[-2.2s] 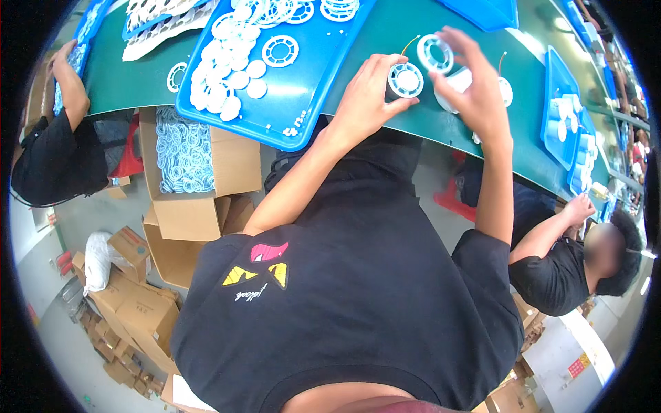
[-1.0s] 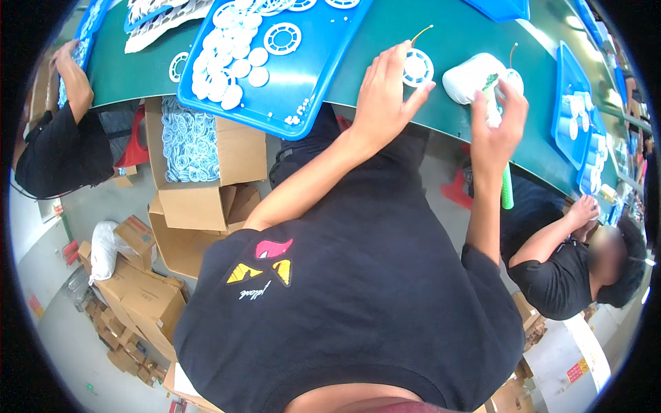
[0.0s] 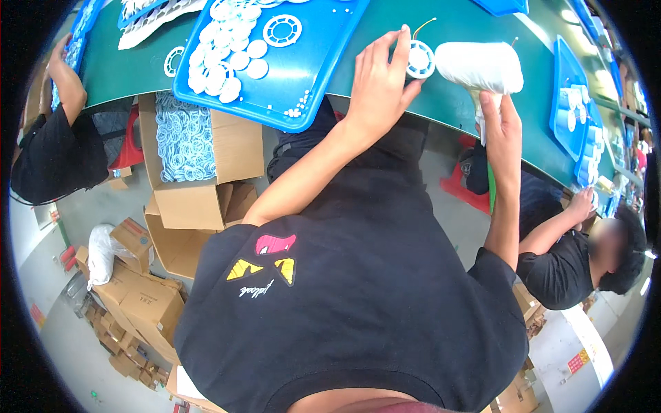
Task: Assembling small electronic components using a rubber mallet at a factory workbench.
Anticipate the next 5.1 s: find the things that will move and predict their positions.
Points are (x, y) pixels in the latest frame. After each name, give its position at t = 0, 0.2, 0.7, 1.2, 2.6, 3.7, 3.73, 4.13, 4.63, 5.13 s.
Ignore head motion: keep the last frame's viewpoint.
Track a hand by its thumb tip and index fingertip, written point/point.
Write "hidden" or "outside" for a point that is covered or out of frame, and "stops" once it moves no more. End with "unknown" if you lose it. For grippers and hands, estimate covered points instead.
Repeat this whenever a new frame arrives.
cloth-wrapped mallet with green handle: (482, 88) (480, 101) (444, 115) (455, 48) (466, 55) stops
pale blue cylindrical housing with wire: (417, 61) (418, 59) (409, 49) (414, 62) (505, 50) (587, 100) (587, 100) hidden hidden hidden
pale blue slotted ring: (419, 59) (420, 58) (413, 46) (419, 61) (516, 57) (590, 100) (590, 100) hidden hidden hidden
large blue plastic bin: (502, 5) (502, 5) (502, 5) (502, 5) (502, 5) (502, 5) (502, 5) outside hidden outside
left hand: (419, 80)/(408, 29) (419, 80)/(415, 29) (406, 65)/(382, 17) (418, 83)/(381, 21) (452, 81)/(452, 39) (424, 93)/(425, 73) (424, 92)/(425, 72) (423, 92)/(426, 63) (424, 92)/(425, 68) (427, 92)/(429, 71)
right hand: (481, 95)/(479, 92) (470, 119)/(473, 111) (451, 132)/(451, 88) (446, 63)/(451, 23) (489, 51)/(525, 46) (585, 91)/(597, 109) (578, 73)/(590, 89) outside outside outside

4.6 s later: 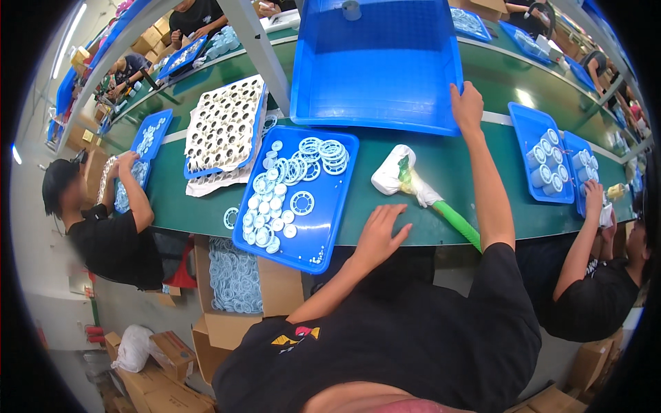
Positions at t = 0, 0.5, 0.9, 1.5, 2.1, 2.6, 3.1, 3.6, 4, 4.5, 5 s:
cloth-wrapped mallet with green handle: (421, 190) (421, 190) (421, 190) (421, 190) (466, 192) stops
large blue plastic bin: (376, 60) (416, 140) stops
pale blue cylindrical housing with wire: (351, 10) (351, 10) (359, 66) (370, 185) (375, 214) (383, 214) (389, 220) (382, 220) (386, 219) (389, 214) (383, 219)
small white round cap: (289, 230) (289, 230) (289, 230) (289, 230) (289, 230) (289, 230) (289, 230) (378, 207) (381, 209) (384, 213) (387, 216)
left hand: (408, 226)/(404, 208) (410, 225)/(407, 209) (408, 224)/(405, 209) (382, 198)/(354, 162) (391, 223)/(367, 188) (397, 221)/(372, 186) (410, 229)/(394, 198) (400, 226)/(386, 199) stops
right hand: (452, 84)/(461, 90) (442, 77)/(455, 76) (325, 98)/(340, 88) (379, 205)/(377, 162) (456, 199)/(466, 188) (397, 185)/(395, 189) (308, 227)/(295, 218) (383, 206)/(381, 201) (384, 208)/(385, 199) (306, 199)/(308, 191) (402, 186)/(414, 171)

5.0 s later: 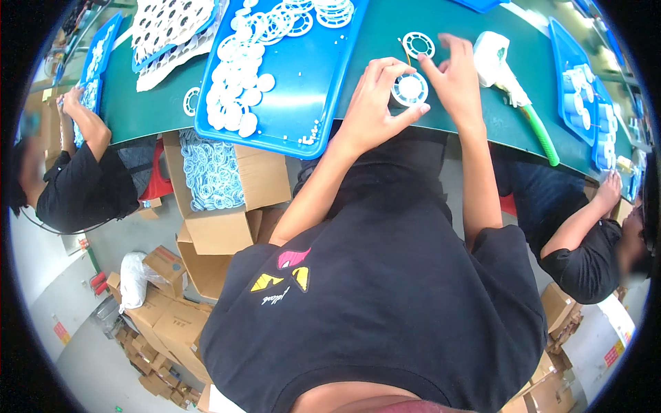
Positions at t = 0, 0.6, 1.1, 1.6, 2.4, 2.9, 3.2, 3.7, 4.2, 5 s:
cloth-wrapped mallet with green handle: (511, 86) (511, 86) (511, 86) (511, 86) (478, 59) (492, 100) (501, 123) (451, 100) (460, 50) (470, 68)
pale blue cylindrical housing with wire: (409, 90) (411, 90) (410, 89) (410, 88) (425, 87) (424, 86) (421, 85) (420, 87) (419, 89) (534, 86)
pale blue slotted ring: (418, 45) (413, 87) (411, 86) (410, 86) (426, 84) (425, 83) (424, 82) (423, 84) (422, 86) (539, 86)
small white round cap: (410, 88) (413, 85) (412, 85) (412, 85) (425, 85) (423, 84) (422, 84) (421, 86) (420, 87) (545, 87)
left hand: (421, 107)/(411, 72) (421, 108)/(396, 62) (420, 104)/(399, 64) (425, 107)/(398, 66) (437, 105)/(399, 55) (428, 104)/(405, 54) (428, 103)/(391, 50) (422, 103)/(385, 49) (426, 110)/(383, 52) (452, 99)/(448, 64)
right hand: (425, 55)/(440, 42) (405, 103)/(423, 67) (400, 102)/(421, 71) (418, 97)/(435, 66) (480, 63)/(483, 57) (487, 105)/(485, 102) (479, 135)/(485, 119) (444, 122)/(440, 75) (446, 74)/(450, 45) (526, 82)/(546, 76)

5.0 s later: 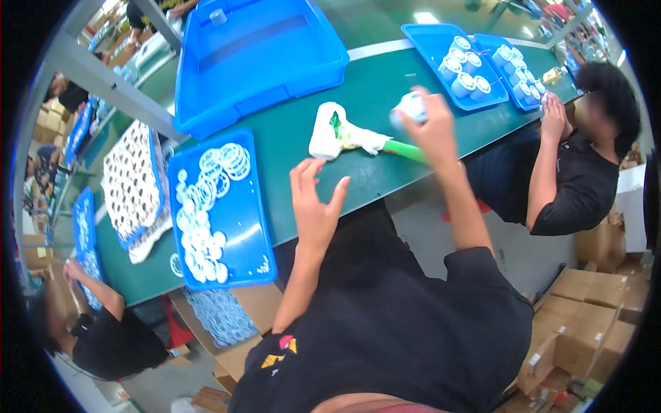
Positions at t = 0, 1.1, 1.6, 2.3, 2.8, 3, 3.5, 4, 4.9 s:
large blue plastic bin: (256, 57) (236, 48) (224, 44) (294, 101) stops
pale blue cylindrical housing with wire: (217, 17) (217, 17) (217, 17) (217, 17) (215, 70) (264, 124) (302, 180) (306, 185) (318, 175)
left hand: (345, 181)/(323, 160) (315, 184)/(303, 175) (318, 186)/(308, 177) (315, 184)/(305, 177) (308, 184)/(297, 173) (288, 188)/(259, 171) (312, 188)/(282, 170) (316, 195)/(282, 179) (322, 191)/(292, 177)
right hand: (401, 115)/(415, 92) (326, 37)/(336, 36) (334, 38)/(349, 40) (274, 47)/(278, 29) (202, 80)/(208, 68) (257, 107)/(252, 133) (299, 191)/(289, 177) (287, 171)/(287, 162) (232, 210)/(217, 205)

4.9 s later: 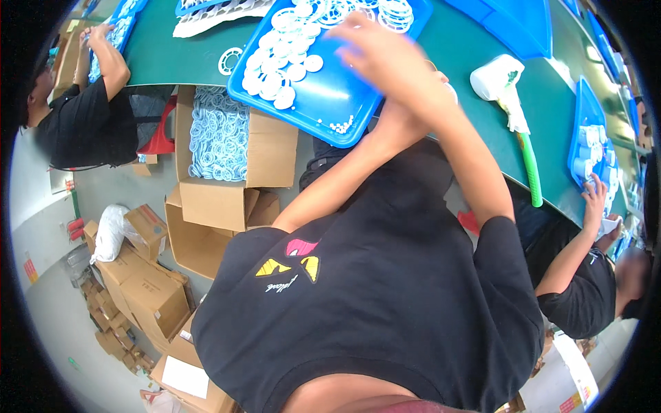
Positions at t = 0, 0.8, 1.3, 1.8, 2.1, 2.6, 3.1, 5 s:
cloth-wrapped mallet with green handle: (512, 107) (512, 107) (512, 107) (512, 107) (512, 107) (512, 107) (525, 84) (503, 81)
small white round cap: (313, 63) (396, 79) (443, 95) (441, 94) (444, 95) (446, 93) (458, 96) (461, 101)
pale blue slotted ring: hidden hidden (398, 8) (452, 46) (444, 94) (444, 94) (457, 96) (462, 99)
right hand: (355, 49)/(344, 32) (443, 88)/(439, 75) (402, 14)/outside (440, 60)/(456, 31) (435, 107)/(450, 75) (437, 102)/(455, 78) (516, 88)/(524, 81) (495, 95)/(499, 63)

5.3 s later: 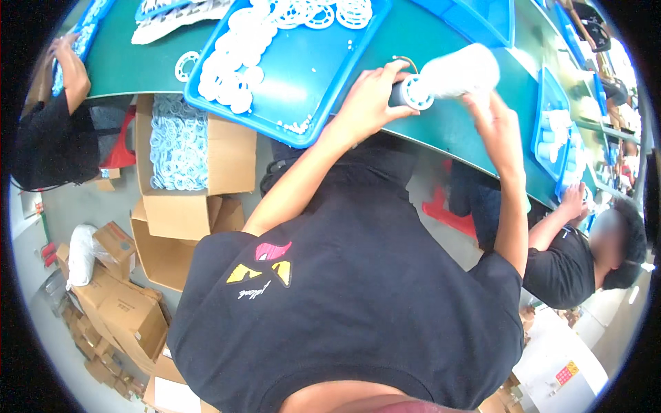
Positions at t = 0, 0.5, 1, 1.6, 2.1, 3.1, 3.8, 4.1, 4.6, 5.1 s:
pale blue cylindrical housing with wire: (412, 93) (405, 99) (546, 139) hidden hidden hidden hidden hidden hidden hidden
small white round cap: (418, 92) (405, 97) hidden hidden hidden hidden hidden hidden hidden hidden
pale blue slotted ring: (418, 92) (405, 97) hidden hidden hidden hidden hidden hidden hidden hidden
left hand: (416, 116)/(408, 67) (402, 120)/(396, 83) (401, 111)/(402, 90) stops
right hand: (475, 96)/(479, 85) (408, 112)/(429, 84) (541, 130)/(557, 137) (505, 63)/(518, 60) (464, 1)/(470, 3) outside/(481, 7) (502, 3)/(500, 7) (502, 18)/(506, 20) stops

